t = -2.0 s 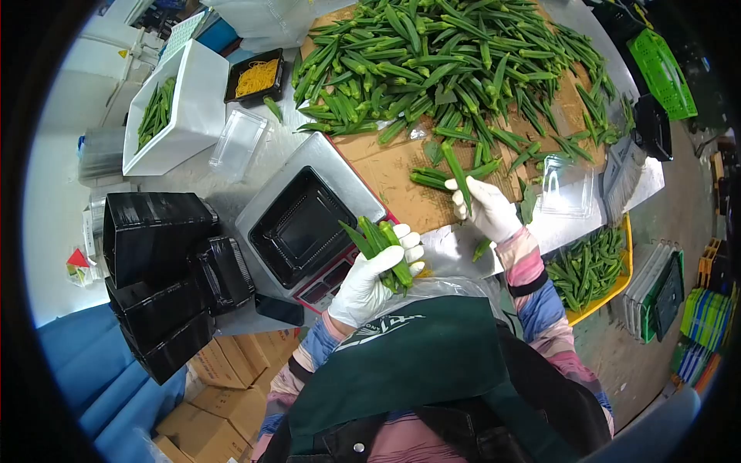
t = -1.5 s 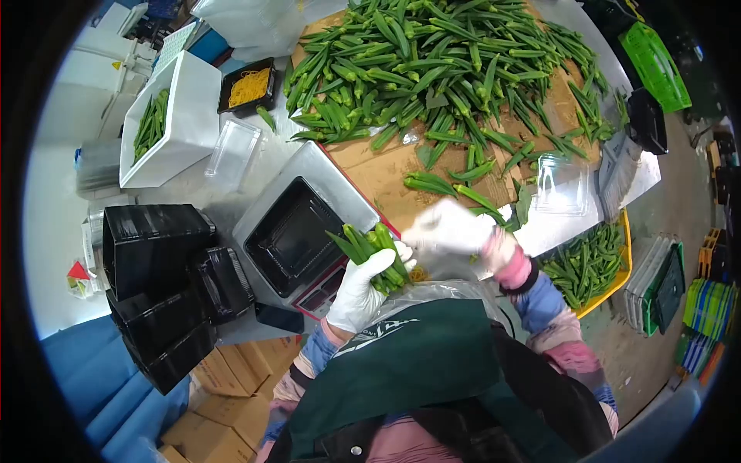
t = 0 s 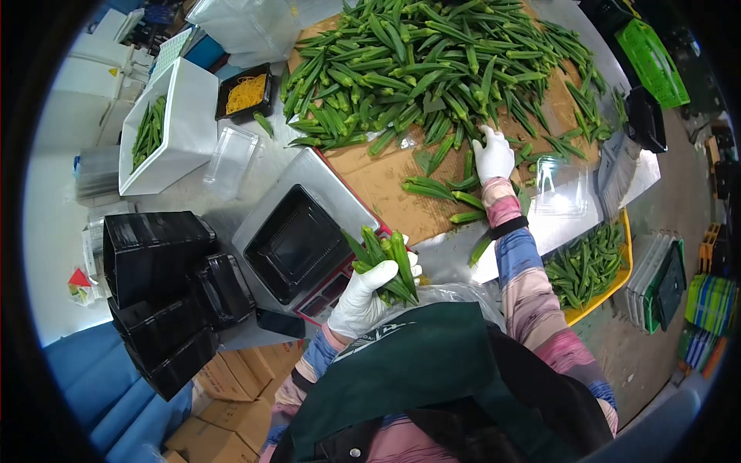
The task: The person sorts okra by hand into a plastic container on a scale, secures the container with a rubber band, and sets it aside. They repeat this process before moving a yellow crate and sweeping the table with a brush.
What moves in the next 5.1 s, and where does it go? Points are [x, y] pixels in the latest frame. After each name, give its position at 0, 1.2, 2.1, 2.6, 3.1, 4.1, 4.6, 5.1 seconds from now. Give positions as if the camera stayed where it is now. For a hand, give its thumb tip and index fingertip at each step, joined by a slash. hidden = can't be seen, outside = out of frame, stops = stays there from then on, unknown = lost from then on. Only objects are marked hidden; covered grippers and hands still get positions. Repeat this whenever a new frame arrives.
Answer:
green okra pod: hidden hidden [464, 183] [465, 183] [480, 186] hidden hidden hidden
green okra pod: hidden hidden hidden hidden hidden [466, 107] [462, 144] [385, 262]
right hand: [472, 141]/[479, 133] [481, 135]/[494, 124] [487, 193]/[483, 177] [482, 192]/[479, 182] [497, 205]/[488, 210] [457, 116]/[472, 115] [482, 160]/[467, 155] [416, 278]/[412, 265]

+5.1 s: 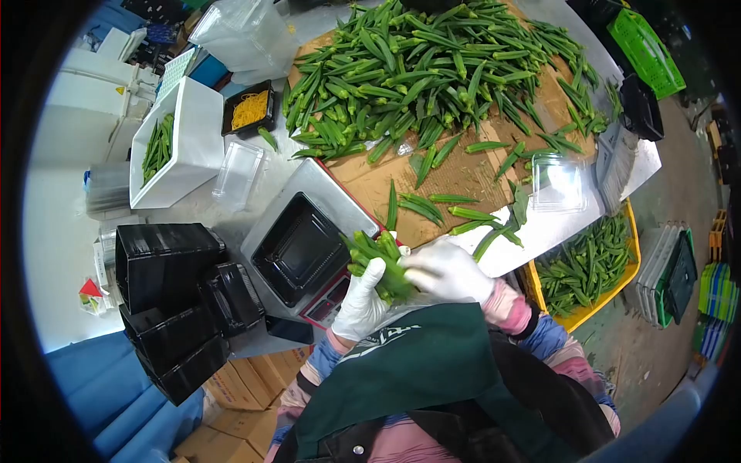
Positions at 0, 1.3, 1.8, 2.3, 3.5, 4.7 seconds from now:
large bunch of green okra: [376, 264] [378, 266] [349, 253] [344, 258] [396, 256] [398, 266]
green okra pod: hidden [473, 119] [396, 220] [376, 234] hidden hidden
left hand: [381, 261]/[391, 241] [384, 262]/[395, 243] [356, 249]/[364, 214] [352, 249]/[353, 214] [407, 271]/[423, 245] [405, 273]/[420, 251]
right hand: [411, 274]/[407, 262] [482, 143]/[483, 126] [417, 230]/[408, 208] [440, 212]/[432, 208] [448, 54]/[454, 41] [608, 231]/[608, 235]

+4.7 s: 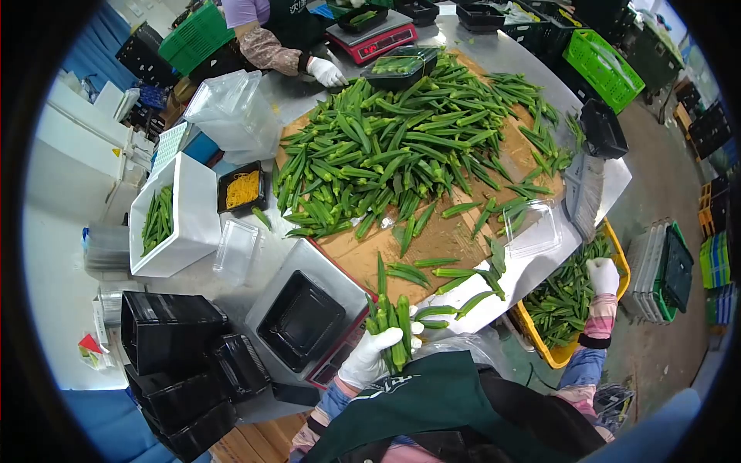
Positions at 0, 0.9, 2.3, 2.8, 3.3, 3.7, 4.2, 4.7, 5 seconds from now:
large bunch of green okra: [390, 328] [385, 324] [368, 324] [275, 328] [308, 321] [299, 328] stops
small bunch of green okra: hidden hidden hidden [441, 241] [449, 233] [457, 222] [421, 260] [357, 339] [355, 332]
left hand: [397, 333]/[409, 313] [389, 323]/[400, 303] [370, 326]/[377, 303] [296, 339]/[274, 310] [315, 327]/[300, 306] [335, 332]/[323, 314] [371, 328]/[372, 308] [366, 328]/[375, 323] [367, 324]/[373, 311]
right hand: [583, 259]/[585, 262] [403, 218]/[393, 204] [393, 337]/[379, 304] [329, 358]/[302, 337] [450, 250]/[457, 237] [460, 232]/[469, 223] [437, 276]/[428, 279] [409, 233]/[400, 224] [415, 243]/[402, 246]

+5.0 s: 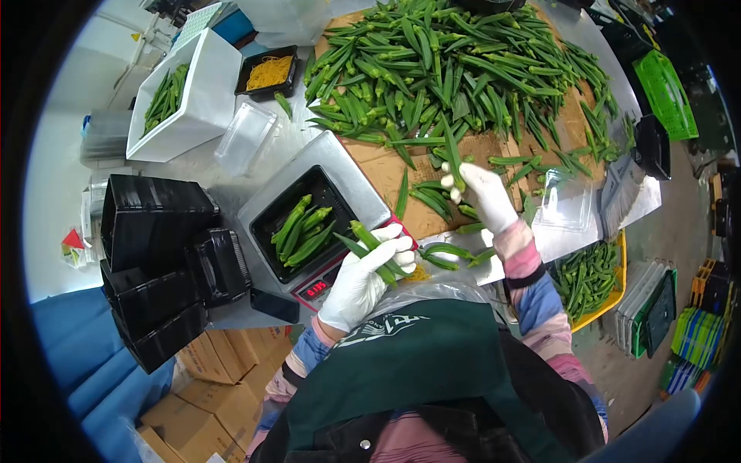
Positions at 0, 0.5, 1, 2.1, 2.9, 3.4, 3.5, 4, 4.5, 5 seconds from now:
small bunch of green okra: [373, 251] [327, 248] [283, 230] hidden hidden hidden hidden hidden hidden hidden
small bunch of green okra: hidden hidden hidden hidden [454, 187] [407, 242] [366, 275] [354, 274] [370, 284] [368, 286]
left hand: [388, 244]/[397, 231] [358, 244]/[358, 229] [268, 235]/[243, 205] [320, 243]/[306, 210] [317, 243]/[309, 212] [351, 271]/[333, 235] [380, 284]/[383, 257] [377, 283]/[389, 280] [381, 282]/[392, 275] [379, 279]/[389, 272]
right hand: [462, 168]/[445, 168] [392, 256]/[385, 241] [395, 258]/[387, 246] [435, 257]/[439, 248] [458, 200]/[463, 187] [422, 269]/[418, 252] [400, 295]/[394, 279] [485, 203]/[489, 195] [443, 224]/[444, 222] [473, 209]/[478, 204]

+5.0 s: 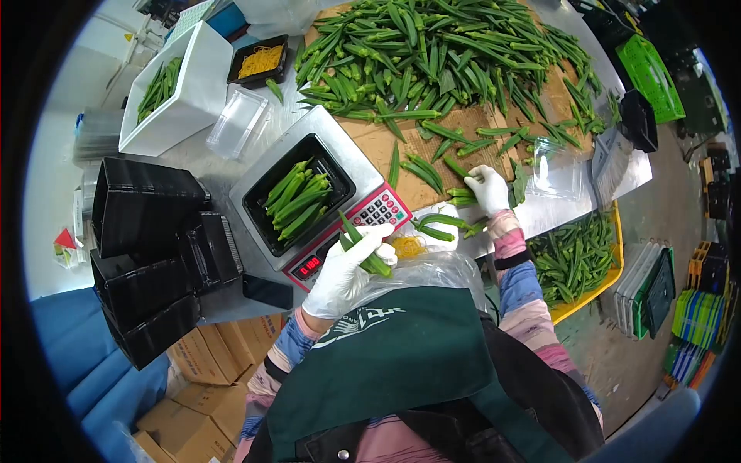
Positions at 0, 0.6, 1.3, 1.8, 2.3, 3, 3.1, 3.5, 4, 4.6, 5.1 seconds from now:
small bunch of green okra: [364, 251] [364, 250] [364, 248] [362, 247] [353, 232] [290, 186] [290, 186] [290, 186] hidden hidden hidden
green okra pod: [457, 170] [470, 162] [490, 179] hidden hidden hidden hidden hidden hidden hidden hidden
green okra pod: [445, 132] [445, 132] [445, 132] [452, 129] [347, 227] hidden hidden hidden hidden hidden hidden
left hand: [374, 235]/[385, 230] [376, 234]/[385, 229] [372, 232]/[383, 227] [371, 231]/[382, 225] [362, 225]/[366, 207] [249, 222]/[218, 189] [212, 229]/[189, 207] [179, 257]/[170, 245] [214, 156]/[216, 149] [242, 137]/[242, 140] [247, 138]/[248, 140]
right hand: [465, 179]/[470, 175] [488, 176]/[473, 178] [438, 176]/[443, 170] [469, 149]/[458, 153] [393, 233]/[386, 241] [402, 216]/[394, 221] [400, 216]/[392, 221] [375, 226]/[372, 224] [376, 235]/[376, 227] [382, 241]/[388, 235] [370, 242]/[377, 234]

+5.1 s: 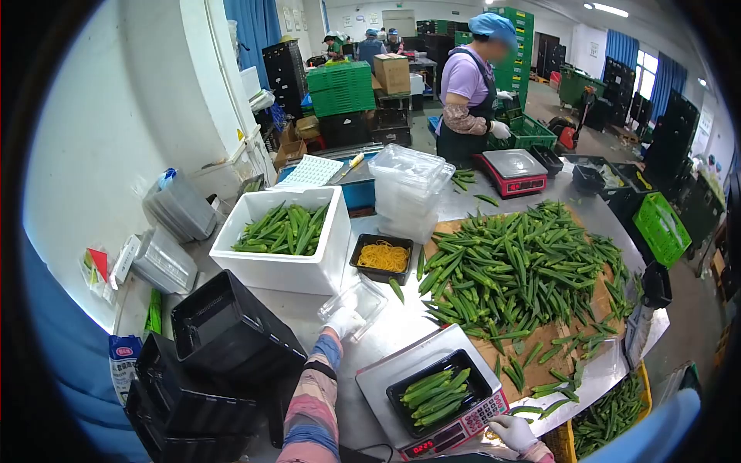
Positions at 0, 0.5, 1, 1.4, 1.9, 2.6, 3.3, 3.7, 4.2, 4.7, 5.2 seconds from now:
clear plastic lid: [353, 307] [353, 303] [353, 307] [351, 303] [368, 273] [468, 404] [461, 422] [428, 386] stops
left hand: [361, 323]/[360, 326] [369, 320]/[366, 320] [364, 320]/[362, 319] [363, 317]/[362, 314] [353, 278]/[351, 277] [468, 401]/[471, 398] [418, 441]/[416, 425] [407, 406]/[385, 389] [409, 402]/[389, 384] [408, 403]/[388, 385] [412, 411]/[392, 394]
right hand: [489, 426]/[490, 421] [493, 429]/[493, 424] [493, 432]/[492, 429] [494, 433]/[494, 429] [497, 434]/[497, 428] [542, 407]/[542, 372] [505, 392]/[502, 371] [462, 355]/[460, 340] [458, 349]/[451, 347] [457, 350]/[449, 346] [472, 371]/[471, 352]

